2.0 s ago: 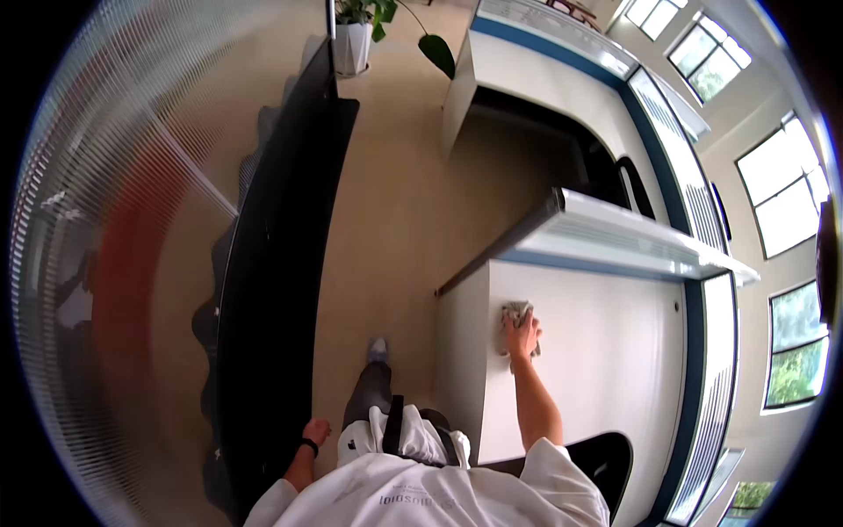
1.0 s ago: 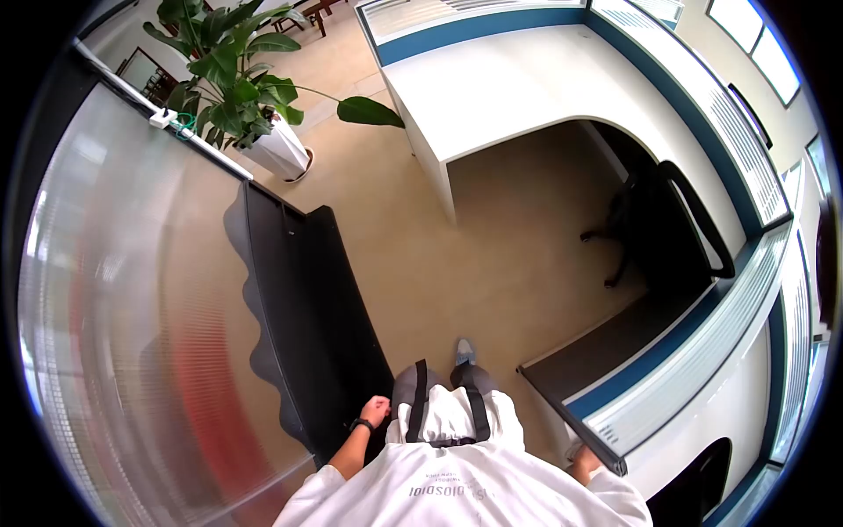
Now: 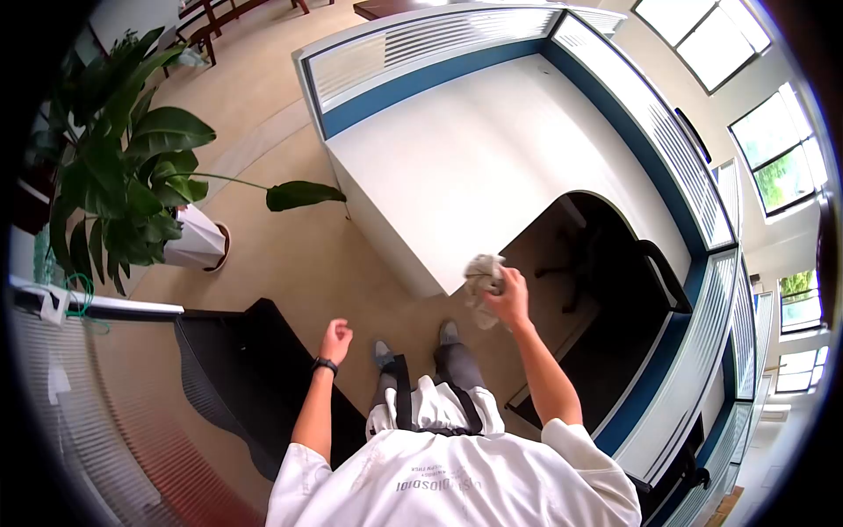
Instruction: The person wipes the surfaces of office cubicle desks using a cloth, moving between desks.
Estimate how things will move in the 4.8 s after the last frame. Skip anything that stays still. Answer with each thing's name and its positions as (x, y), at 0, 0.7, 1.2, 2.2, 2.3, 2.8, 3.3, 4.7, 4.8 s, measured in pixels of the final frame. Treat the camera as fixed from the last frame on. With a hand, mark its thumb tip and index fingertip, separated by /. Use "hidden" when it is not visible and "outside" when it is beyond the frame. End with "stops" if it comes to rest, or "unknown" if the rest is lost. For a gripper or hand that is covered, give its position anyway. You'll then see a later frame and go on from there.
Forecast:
crumpled gray-beige cloth: (483, 285) (461, 235) (392, 155) (407, 177) (417, 189) (453, 238) (466, 259) (488, 206) (486, 203)
left hand: (351, 333)/(346, 324) (436, 257)/(428, 233) (373, 179)/(361, 164) (387, 200)/(376, 185) (397, 213)/(387, 196) (437, 258)/(427, 240) (449, 280)/(439, 263) (474, 228)/(459, 212) (472, 224)/(457, 207)
right hand: (483, 296)/(495, 271) (441, 260)/(430, 234) (378, 174)/(366, 163) (394, 197)/(383, 182) (404, 210)/(394, 193) (439, 263)/(431, 240) (453, 287)/(443, 265) (479, 229)/(465, 211) (476, 225)/(463, 206)

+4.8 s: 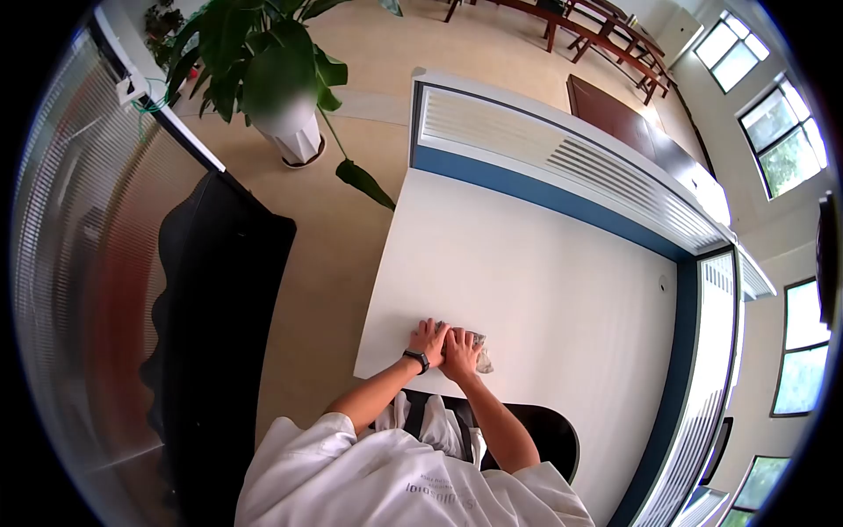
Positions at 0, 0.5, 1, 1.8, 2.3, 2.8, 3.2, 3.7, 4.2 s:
crumpled gray-beige cloth: (470, 349) (493, 289) (509, 213) (495, 246) (487, 326) (489, 339) stops
left hand: (441, 351)/(445, 327) (462, 292)/(468, 268) (486, 214)/(490, 193) (467, 250)/(473, 230) (460, 333)/(467, 309) (461, 350)/(469, 323) stops
right hand: (442, 356)/(448, 331) (464, 295)/(470, 271) (488, 216)/(491, 196) (468, 252)/(477, 234) (459, 335)/(468, 314) (462, 350)/(469, 329) stops

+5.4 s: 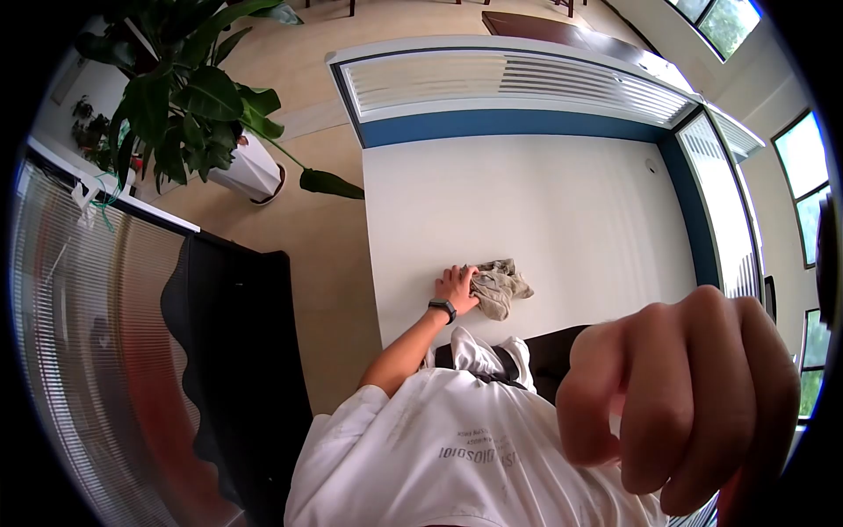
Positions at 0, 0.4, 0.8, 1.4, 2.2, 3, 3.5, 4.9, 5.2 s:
right hand: (720, 516)/(686, 512) (714, 513)/(694, 500) (763, 458)/(746, 456) (505, 238)/(506, 212) (521, 302)/(526, 255) (720, 489)/(696, 443) (699, 510)/(710, 449) (742, 478)/(732, 441) (729, 476)/(711, 436)

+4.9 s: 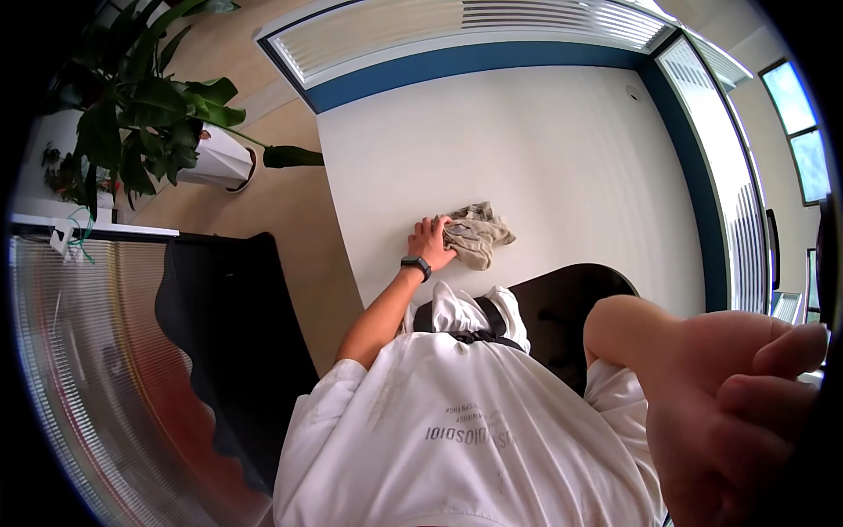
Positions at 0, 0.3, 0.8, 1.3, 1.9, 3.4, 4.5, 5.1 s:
crumpled gray-beige cloth: (476, 233) (476, 233) (476, 234) (476, 234) (473, 237) (479, 95) (492, 248) (505, 261)
left hand: (451, 250)/(447, 221) (450, 251)/(447, 222) (451, 253)/(447, 222) (452, 252)/(447, 222) (453, 259)/(447, 227) (470, 104)/(459, 88) (475, 271)/(471, 245) (489, 284)/(483, 260)

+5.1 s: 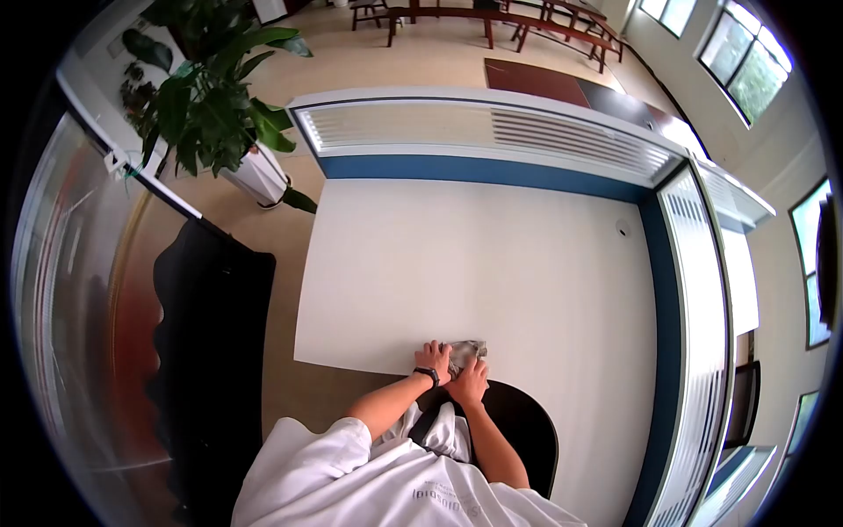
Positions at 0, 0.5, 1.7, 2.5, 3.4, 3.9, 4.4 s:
crumpled gray-beige cloth: (465, 356) (477, 354) (515, 218) (530, 369) (528, 374) (573, 246) (578, 239)
left hand: (444, 373)/(445, 349) (455, 365)/(458, 346) (502, 228)/(497, 211) (507, 374)/(524, 358) (503, 384)/(522, 363) (558, 251)/(566, 232) (577, 228)/(578, 206)
right hand: (446, 377)/(470, 357) (459, 369)/(482, 354) (504, 231)/(523, 216) (504, 392)/(537, 370) (507, 393)/(529, 374) (564, 258)/(576, 243) (575, 235)/(595, 225)

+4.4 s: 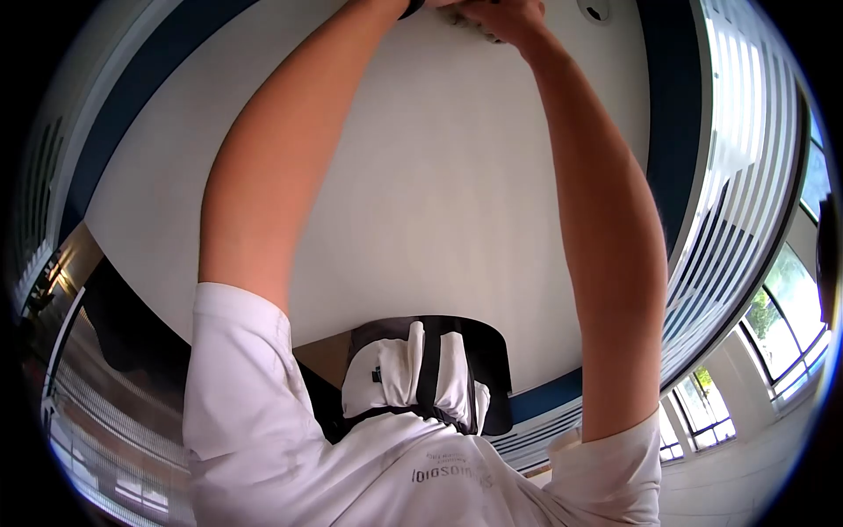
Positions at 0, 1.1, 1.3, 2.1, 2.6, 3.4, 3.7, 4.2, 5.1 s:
crumpled gray-beige cloth: (472, 16) (474, 240) (470, 241) outside (563, 81) (537, 238) (501, 259) (511, 253) (628, 173)
left hand: outside (437, 252)/(459, 220) (434, 249)/(456, 223) outside unknown
right hand: (459, 10)/outside (448, 269)/(485, 255) (448, 269)/(482, 255) outside outside (504, 259)/(543, 251) (482, 280)/(503, 277) (496, 255)/(518, 252) (624, 179)/(642, 179)

